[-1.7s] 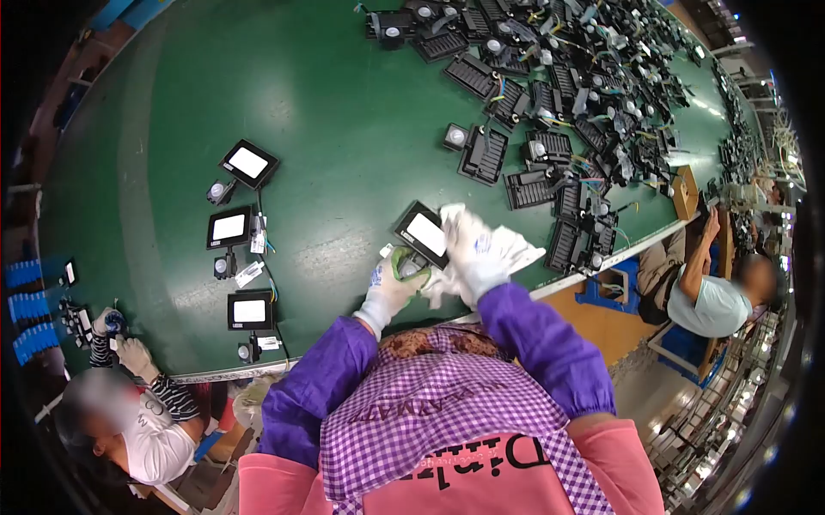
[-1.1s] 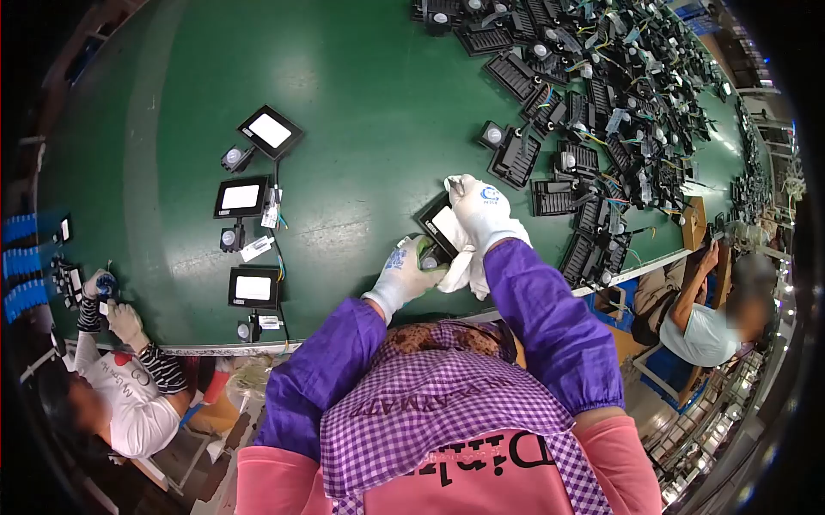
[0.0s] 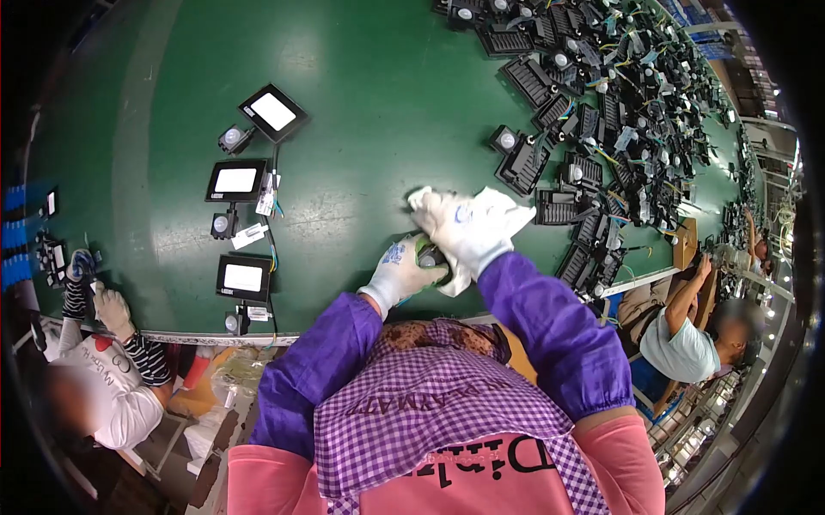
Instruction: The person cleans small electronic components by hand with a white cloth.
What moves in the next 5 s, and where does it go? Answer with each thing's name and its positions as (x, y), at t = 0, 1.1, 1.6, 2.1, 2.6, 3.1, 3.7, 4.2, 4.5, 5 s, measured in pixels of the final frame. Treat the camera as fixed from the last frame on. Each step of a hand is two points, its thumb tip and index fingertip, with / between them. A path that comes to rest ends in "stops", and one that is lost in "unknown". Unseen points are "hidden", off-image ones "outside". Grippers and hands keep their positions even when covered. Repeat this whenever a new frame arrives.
white cloth: (496, 219) (484, 256) (486, 252) (492, 227) (496, 246) (497, 239) (488, 234) (492, 220) (513, 278) (523, 290)
black sensor floodlight: (436, 245) (446, 230) (447, 231) (426, 237) (449, 230) stops
left hand: (442, 272)/(433, 249) (434, 265)/(427, 242) (435, 266)/(429, 246) (438, 258)/(430, 235) (430, 258)/(425, 241) (427, 251)/(424, 235) stops
right hand: (425, 244)/(431, 202) (491, 192)/(494, 188) (457, 189)/(462, 190) (418, 211)/(421, 206) (459, 201)/(459, 189) (450, 198)/(449, 193) (441, 198)/(445, 195) (445, 195)/(448, 187) (461, 263)/(465, 255) (474, 262)/(481, 257)

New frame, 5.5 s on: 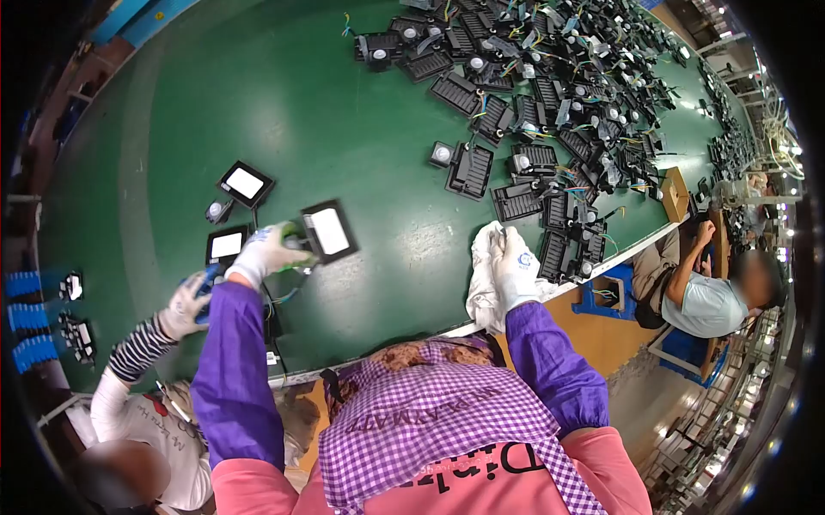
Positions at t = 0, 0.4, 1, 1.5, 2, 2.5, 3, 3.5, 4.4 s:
white cloth: (485, 281) (477, 275) (484, 251) (485, 257) (459, 258) (480, 255) (462, 261) (458, 254) (451, 249)
black sensor floodlight: (326, 233) (294, 218) stops
black sensor floodlight: (468, 169) (471, 170) (433, 228) (440, 234) (405, 232) (428, 237) (423, 242) (419, 252) hidden
left hand: (309, 261)/(296, 228) (441, 177)/(454, 153) (428, 296)/(435, 270) (453, 295)/(456, 254) (382, 237)/(352, 225) (421, 267)/(405, 243) (425, 280)/(416, 258) (423, 277)/(418, 261) (425, 268)/(422, 266)
right hand: (497, 240)/(503, 237) (473, 255)/(481, 244) (455, 208)/(462, 203) (497, 218)/(508, 214) (469, 247)/(484, 226) (427, 262)/(434, 245) (440, 218)/(447, 212) (403, 244)/(410, 235) (414, 217)/(416, 208)

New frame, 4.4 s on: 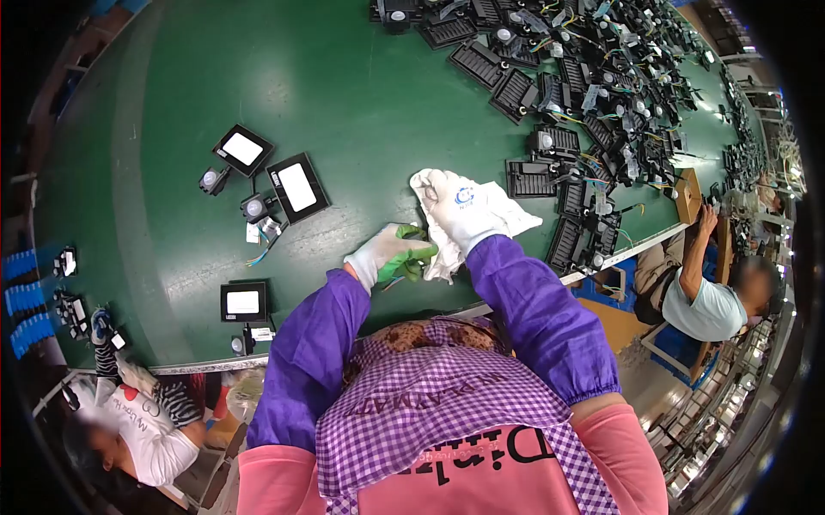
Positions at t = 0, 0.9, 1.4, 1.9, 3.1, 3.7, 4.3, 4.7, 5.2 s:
white cloth: (464, 229) (475, 242) (482, 283) (491, 262) (474, 271) (504, 250) (503, 253) (495, 236) (480, 237)
black sensor floodlight: hidden (437, 232) (455, 238) (440, 227) (218, 168) stops
black sensor floodlight: (530, 179) (530, 179) (530, 179) (530, 179) (530, 179) (482, 192) (457, 201) (431, 207) (408, 223)
left hand: (435, 249)/(431, 246) (439, 259)/(434, 249) (442, 257)/(437, 247) (427, 253)/(424, 246) (434, 139)/(439, 109) (482, 234)/(472, 209) (470, 272)/(472, 244) (402, 193)/(399, 193) (397, 246)/(382, 229)
right hand: (426, 192)/(428, 183) (451, 190)/(455, 187) (482, 246)/(487, 243) (516, 230)/(525, 231) (486, 236)/(490, 230) (518, 213)/(524, 216) (511, 201)/(517, 204) (520, 217)/(530, 207) (487, 215)/(495, 197)

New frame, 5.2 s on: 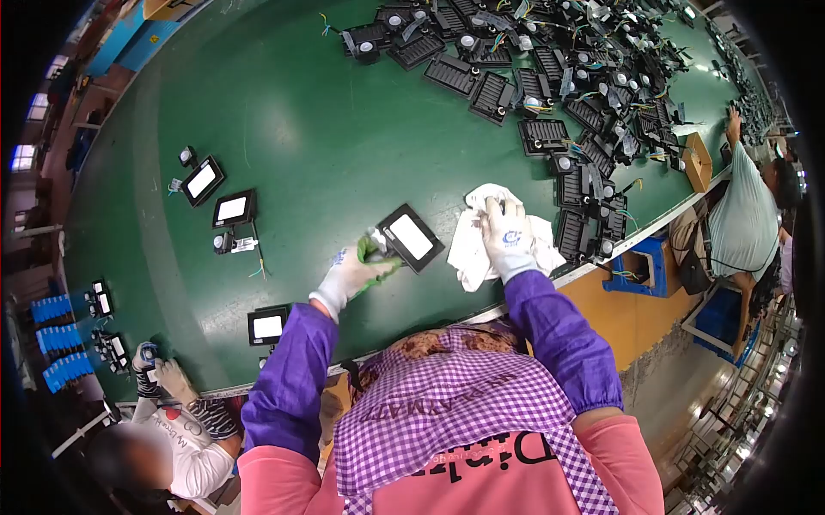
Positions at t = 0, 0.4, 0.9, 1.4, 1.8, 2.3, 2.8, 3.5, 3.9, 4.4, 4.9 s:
white cloth: (480, 242) (467, 288) (490, 267) (479, 265) (470, 220) (466, 232) (455, 231) (472, 206) stops
black sensor floodlight: (409, 238) (425, 240) (425, 241) (427, 241) (415, 245) (419, 243) (414, 257) (416, 242) stops
left hand: (396, 260)/(383, 247) (426, 273)/(421, 263) (428, 274)/(422, 266) (431, 276)/(426, 266) (426, 274)/(422, 262) (423, 271)/(420, 260) (424, 275)/(417, 259) (413, 270)/(411, 252) stops
right hand: (482, 220)/(488, 200) (438, 275)/(448, 259) (446, 246)/(454, 240) (452, 227)/(460, 227) (403, 221)/(407, 211) (412, 214)/(412, 203) (421, 278)/(406, 222) (415, 240)/(415, 217) (411, 231)/(409, 235) (405, 229)/(417, 231) (409, 226)/(417, 233)

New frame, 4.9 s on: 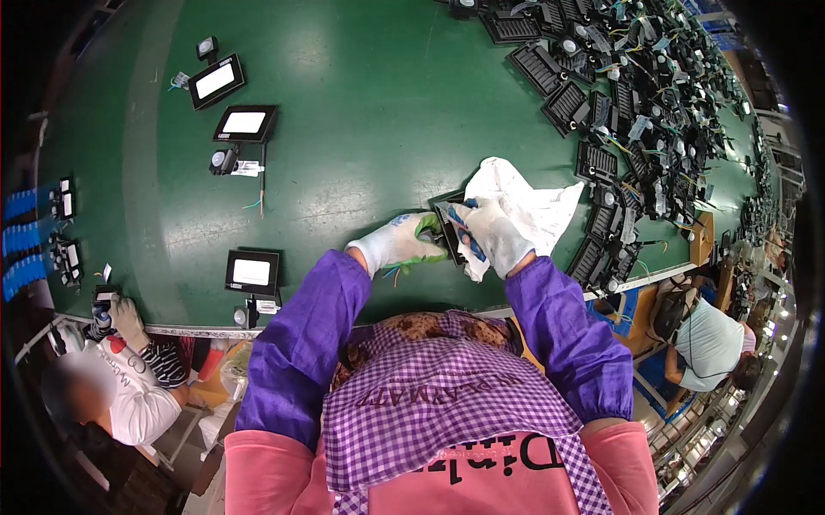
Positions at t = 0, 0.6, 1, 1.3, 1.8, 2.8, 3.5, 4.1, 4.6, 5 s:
white cloth: (522, 206) (503, 220) (497, 243) (493, 241) (489, 236) (493, 274) (506, 245) (516, 241) (525, 259) (525, 261)
black sensor floodlight: (449, 224) (452, 226) (438, 226) (441, 223) (447, 217) (464, 217) (329, 128) (299, 104) stops
black sensor floodlight: (464, 4) (464, 4) (464, 4) (464, 4) (464, 4) (464, 4) (464, 4) (441, 8) (467, 191) (455, 200)
left hand: (441, 257)/(441, 236) (442, 256)/(443, 237) (443, 254)/(440, 242) (448, 253)/(439, 235) (453, 256)/(445, 240) (456, 246)/(450, 233) (303, 132)/(275, 97) (467, 48)/(472, 21) (455, 243)/(460, 220) (429, 281)/(443, 252)
right hand: (452, 206)/(455, 215) (503, 183)/(511, 166) (436, 217)/(442, 204) (436, 209)/(444, 202) (478, 192)/(483, 180) (477, 237)/(482, 233) (531, 210)/(536, 209) (539, 228)/(547, 216) (505, 190)/(509, 188) (475, 203)/(481, 198)

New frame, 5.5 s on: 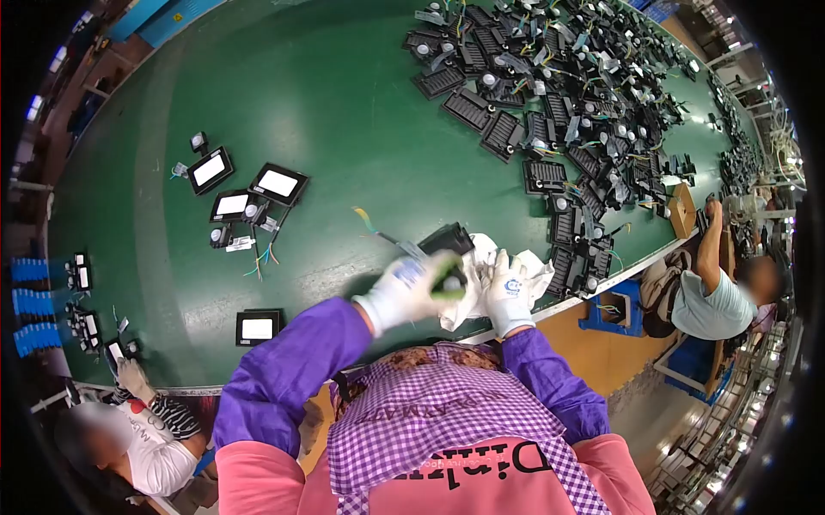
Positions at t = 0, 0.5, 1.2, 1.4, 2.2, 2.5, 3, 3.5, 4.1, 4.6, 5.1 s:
white cloth: (490, 281) (472, 265) (486, 254) (488, 281) (462, 247) (440, 252) (448, 249) (440, 238) (462, 270) (466, 267) (461, 237)
black sensor floodlight: (445, 247) (407, 248) (421, 255) (421, 255) (416, 255) (418, 255) (405, 261) (406, 269) (415, 250) (416, 253) (418, 258)
left hand: (454, 299)/(454, 263) (384, 260)/(364, 251) (416, 286)/(410, 275) (417, 285)/(410, 275) (413, 283)/(408, 268) (410, 282)/(406, 268) (411, 286)/(405, 271) stops
right hand: (487, 269)/(502, 254) (458, 253)/(472, 232) (436, 245)/(447, 244) (441, 266)/(455, 263) (415, 217)/(425, 217) (406, 234)/(425, 223) (409, 275)/(405, 238) (405, 255)/(397, 233) (406, 264)/(411, 255) (423, 257)/(433, 244) (422, 244)/(424, 216)

